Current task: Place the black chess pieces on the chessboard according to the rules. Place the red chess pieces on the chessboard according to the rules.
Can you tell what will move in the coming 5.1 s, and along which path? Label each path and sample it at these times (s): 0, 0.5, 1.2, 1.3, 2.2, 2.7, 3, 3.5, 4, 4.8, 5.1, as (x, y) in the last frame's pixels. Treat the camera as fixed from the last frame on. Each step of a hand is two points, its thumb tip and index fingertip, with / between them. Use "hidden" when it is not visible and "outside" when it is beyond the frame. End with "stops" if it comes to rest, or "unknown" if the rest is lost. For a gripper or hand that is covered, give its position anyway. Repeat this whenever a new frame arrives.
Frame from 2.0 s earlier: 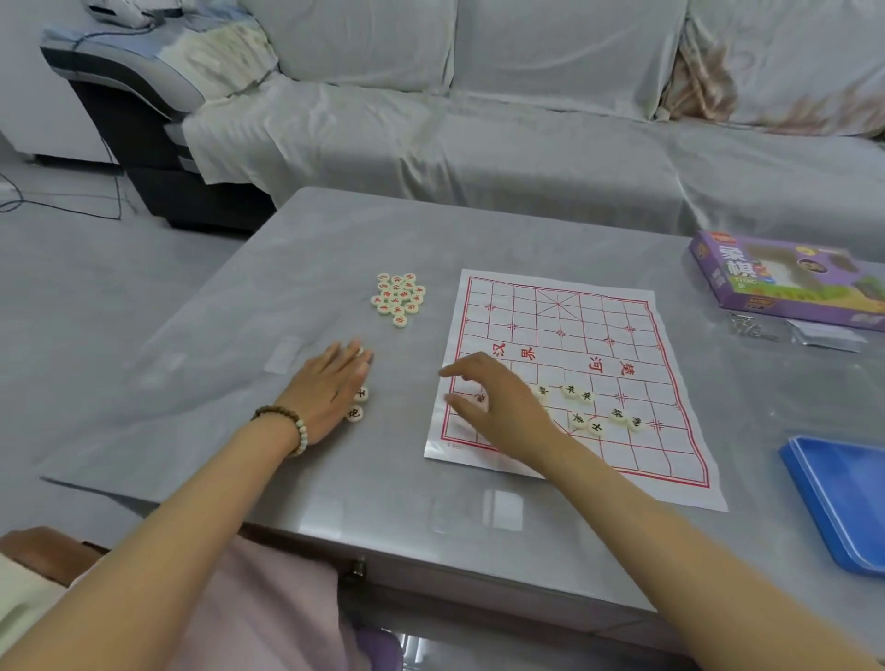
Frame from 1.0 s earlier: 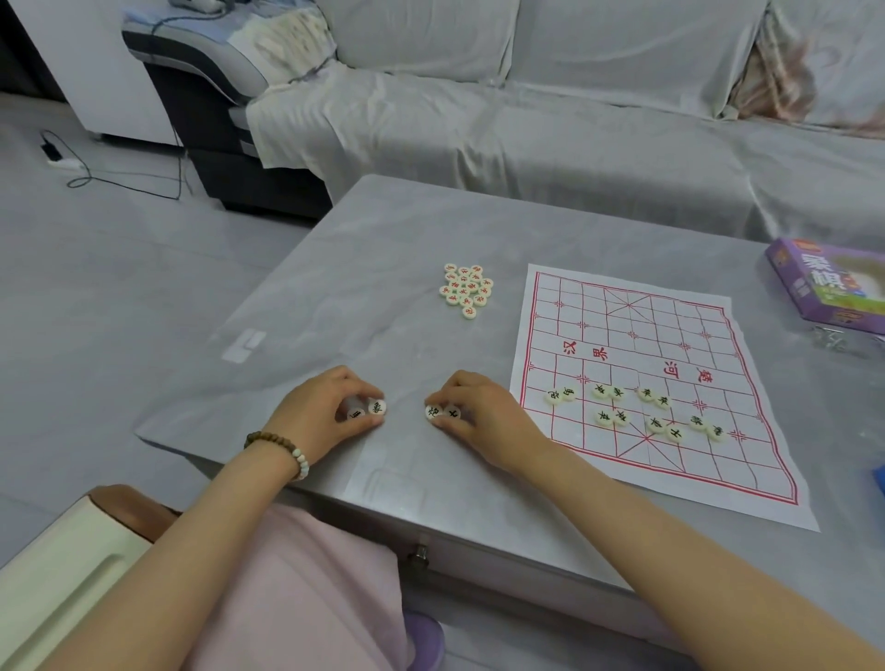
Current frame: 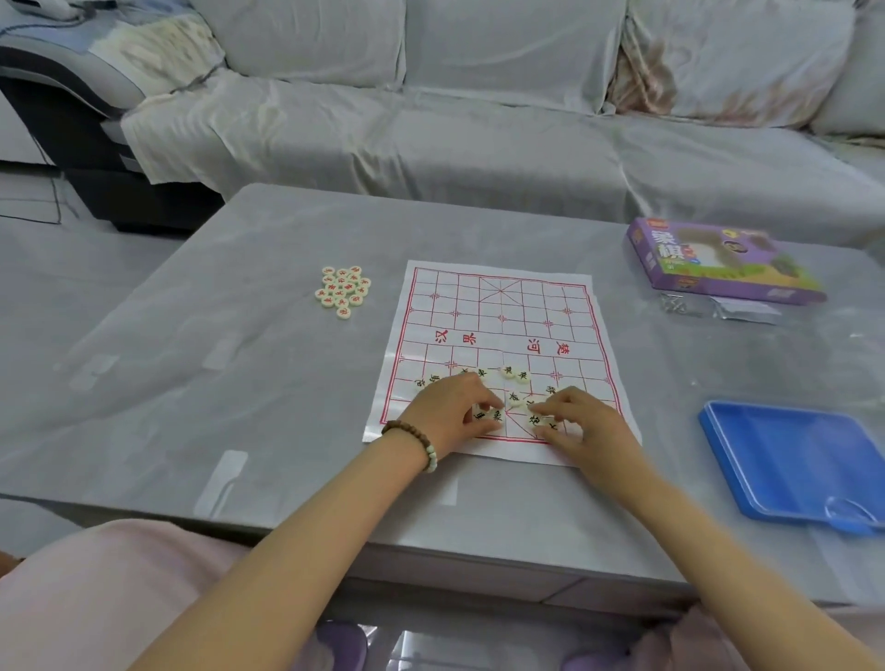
pair of red chess pieces: hidden hidden hidden hidden hidden hidden hidden (307, 322) (304, 338) (475, 291) (471, 295)
pair of red chess pieces: hidden hidden hidden hidden hidden hidden hidden (352, 310) (333, 330) (508, 295) (500, 295)
left hand: (500, 415)/(503, 397) (500, 436)/(502, 387) (450, 418)/(418, 357) (440, 416)/(405, 359) (416, 386)/(387, 352) (359, 305)/(326, 267) (343, 302)/(340, 271) (318, 327)/(327, 311) (318, 341)/(319, 334) (484, 293)/(482, 286) (446, 275)/(442, 260)
right hand: (536, 426)/(527, 408) (538, 443)/(525, 403) (557, 430)/(579, 377) (552, 432)/(580, 377) (551, 421)/(571, 372) (388, 295)/(389, 271) (354, 289)/(353, 270) (353, 317)/(347, 303) (329, 335)/(330, 326) (501, 298)/(503, 292) (484, 299)/(483, 279)

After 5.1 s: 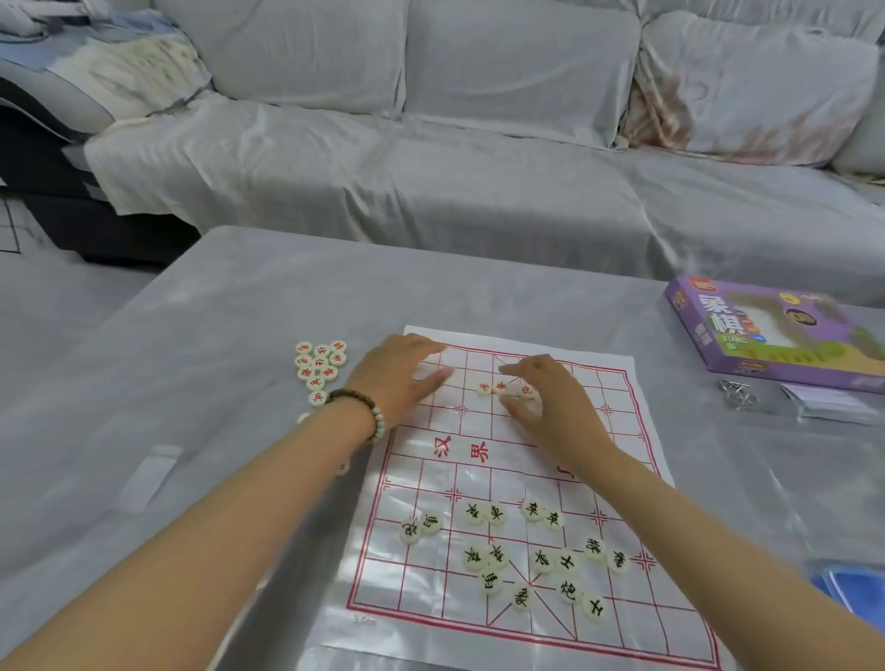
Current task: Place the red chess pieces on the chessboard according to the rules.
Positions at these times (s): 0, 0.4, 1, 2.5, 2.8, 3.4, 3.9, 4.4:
pair of red chess pieces: hidden hidden hidden (270, 491) (416, 419) (482, 412) stops
pair of red chess pieces: hidden hidden hidden (339, 478) (499, 424) (540, 413) stops
left hand: (454, 364)/(449, 338) (334, 349)/(346, 330) (272, 461)/(265, 404) (282, 499)/(283, 481) (428, 423)/(428, 403) (486, 412)/(484, 388) (264, 481)/(269, 414) (242, 517)/(250, 469)
right hand: (503, 395)/(500, 365) (366, 427)/(364, 383) (298, 460)/(300, 412) (327, 485)/(316, 464) (486, 432)/(478, 410) (530, 415)/(527, 396) (342, 437)/(338, 389) (293, 465)/(296, 448)

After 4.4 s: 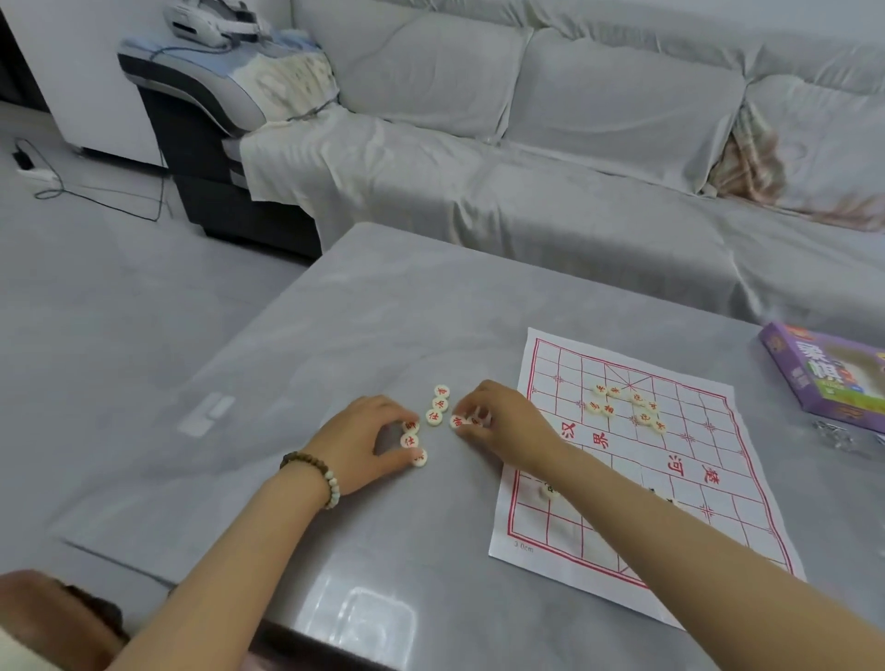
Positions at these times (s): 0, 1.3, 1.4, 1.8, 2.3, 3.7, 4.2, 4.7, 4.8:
pair of red chess pieces: (411, 434) (391, 456) (395, 456) (487, 406) (572, 381) stops
pair of red chess pieces: (465, 421) (464, 460) (464, 461) (561, 424) (691, 421) (684, 427) stops
pair of red chess pieces: hidden hidden hidden hidden hidden (380, 456) (387, 461) (534, 366) (567, 353)
pair of red chess pieces: hidden hidden hidden hidden hidden (436, 460) (436, 465) (623, 398) (656, 389)
left hand: (424, 452)/(423, 418) (409, 456)/(413, 428) (413, 459)/(418, 431) (502, 411)/(505, 392) (583, 380)/(586, 365) (387, 465)/(396, 434) (402, 465)/(410, 436) (545, 374)/(547, 350) (576, 360)/(578, 338)
right hand: (454, 421)/(452, 410) (454, 459)/(449, 444) (451, 460)/(447, 445) (546, 426)/(540, 410) (680, 421)/(677, 411) (422, 462)/(408, 446) (427, 463)/(422, 452) (613, 403)/(612, 387) (645, 392)/(643, 378)

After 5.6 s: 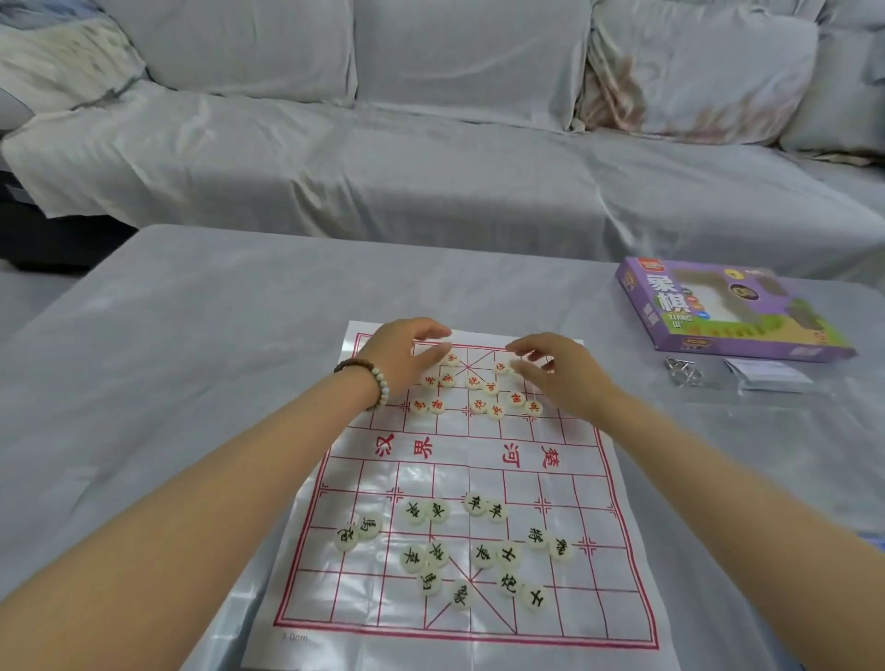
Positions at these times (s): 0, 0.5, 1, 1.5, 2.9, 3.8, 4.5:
black chariot piece: (484, 555) (484, 555) (484, 555) (484, 555) (652, 644) (668, 660) hidden
left hand: (447, 342)/(448, 329) (467, 591)/(443, 492) (459, 605)/(432, 498) (455, 627)/(440, 501) outside/(604, 602) outside/(601, 602) (416, 610)/(391, 501)
right hand: (514, 360)/(506, 347) (563, 562)/(557, 516) (562, 584)/(563, 523) (482, 563)/(491, 526) (640, 653)/(638, 612) (646, 654)/(653, 627) (572, 591)/(573, 548)

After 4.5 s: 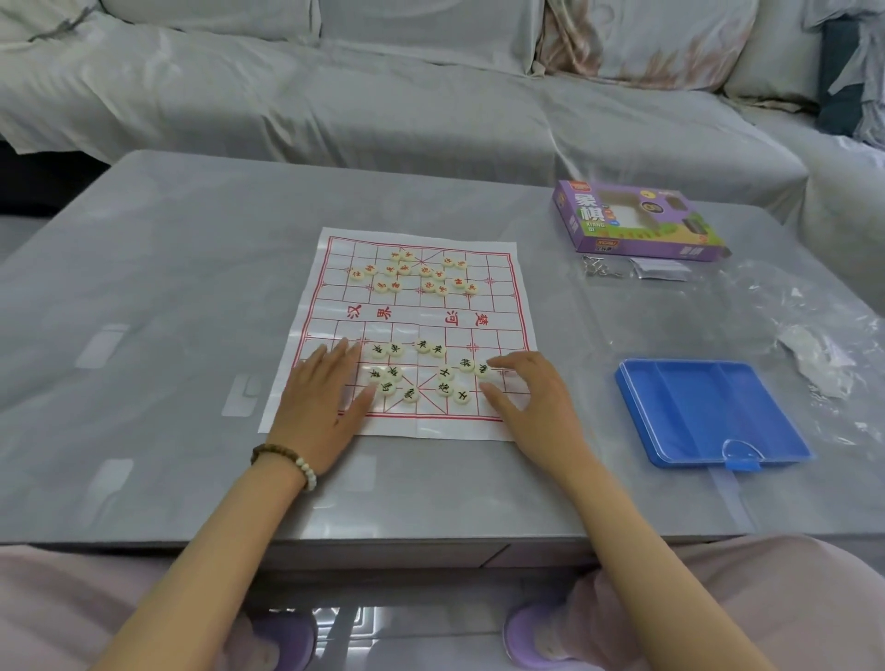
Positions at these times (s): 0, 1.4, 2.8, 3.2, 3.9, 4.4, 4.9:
black general piece: (466, 364) (429, 418) (413, 416) stops
black advisor piece: (447, 374) (447, 374) (437, 373) (436, 379) (446, 416) stops
black advisor piece: (462, 396) (462, 396) (462, 396) (462, 396) (462, 390) (461, 387) (386, 413)
left hand: (375, 385)/(358, 339) (378, 393)/(397, 354) (374, 382)/(361, 340) (376, 387)/(364, 342) (374, 390)/(365, 345) (369, 383)/(360, 343) (347, 394)/(340, 349)
right hand: (484, 382)/(488, 361) (427, 421)/(431, 412) (433, 360)/(454, 357) (430, 381)/(441, 370) (438, 412)/(449, 395) (454, 388)/(459, 375) (375, 420)/(392, 404)

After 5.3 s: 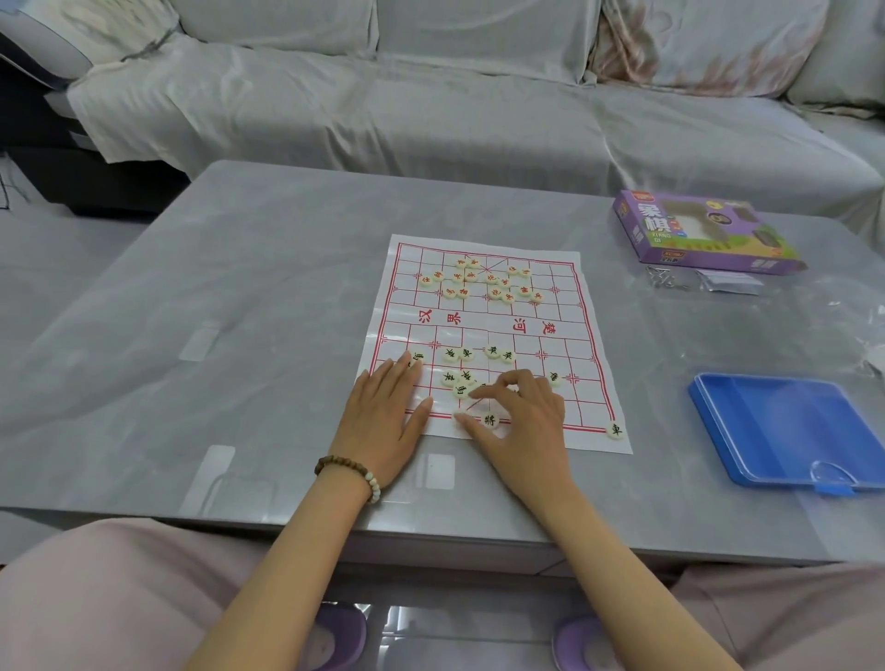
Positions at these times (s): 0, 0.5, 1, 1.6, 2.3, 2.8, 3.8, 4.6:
black elephant piece: (483, 387) (484, 385) (561, 419) (554, 425) (554, 427) (554, 427) (554, 427) hidden
black elephant piece: (553, 378) (553, 378) (553, 378) (553, 378) (556, 379) (474, 394) (432, 413) (429, 415)
left hand: (430, 395)/(419, 352) (431, 400)/(420, 351) (517, 421)/(503, 369) (511, 417)/(492, 358) (508, 411)/(495, 359) (463, 390)/(474, 394) (388, 402)/(379, 359) (390, 403)/(378, 360)
right hand: (462, 411)/(474, 396) (485, 382)/(493, 371) (560, 420)/(558, 408) (553, 425)/(550, 410) (550, 377)/(550, 364) (464, 409)/(474, 378) (427, 419)/(436, 404) (429, 354)/(428, 336)

